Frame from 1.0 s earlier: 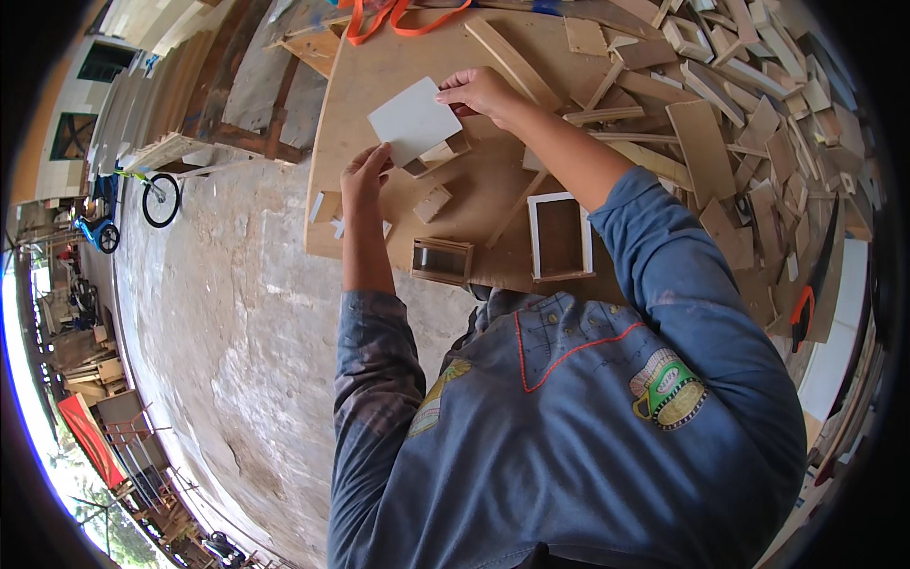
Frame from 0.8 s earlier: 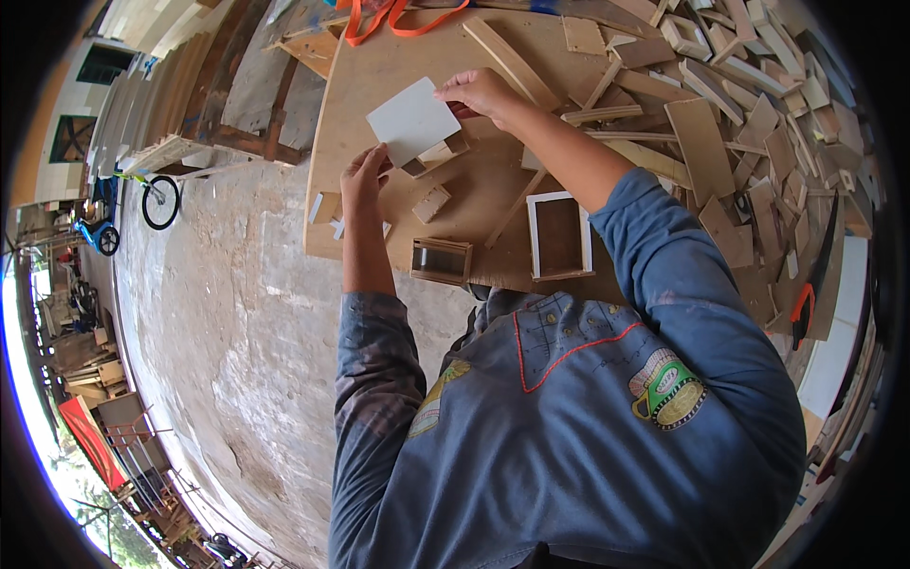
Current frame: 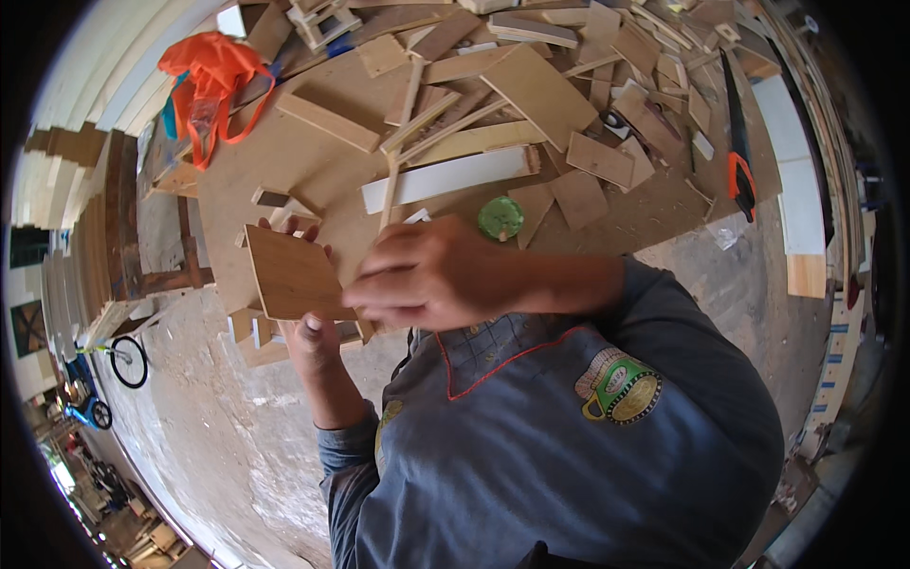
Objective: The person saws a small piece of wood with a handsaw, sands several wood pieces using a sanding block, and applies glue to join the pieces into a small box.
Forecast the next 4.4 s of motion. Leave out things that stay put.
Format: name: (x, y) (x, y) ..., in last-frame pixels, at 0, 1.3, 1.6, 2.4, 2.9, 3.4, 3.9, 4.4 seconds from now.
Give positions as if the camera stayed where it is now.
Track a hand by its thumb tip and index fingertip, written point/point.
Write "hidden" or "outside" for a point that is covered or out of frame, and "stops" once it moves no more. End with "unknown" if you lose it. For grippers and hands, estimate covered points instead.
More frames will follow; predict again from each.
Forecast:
square plywood panel with one white face: (296, 276) (391, 139) stops
green plastic glue cup: (500, 218) (499, 203) (503, 201) (484, 262) (471, 287) (416, 293) (350, 275) (320, 259)
thin wooden glue stick: hidden hidden hidden (478, 240) (463, 264) (436, 277) (358, 266) (342, 227)
left hand: (315, 317)/(268, 221) (493, 240)/(453, 190) (487, 306)/(464, 274) (504, 288)/(441, 218) (485, 290)/(446, 247) (438, 293)/(392, 266) (374, 278)/(327, 259) (340, 272)/(294, 251)
right hand: (378, 298)/(356, 279) (502, 240)/(479, 197) (503, 212)/(487, 184) (475, 281)/(461, 190) (492, 269)/(469, 245) (450, 273)/(429, 263) (372, 262)/(352, 254) (338, 238)/(335, 231)

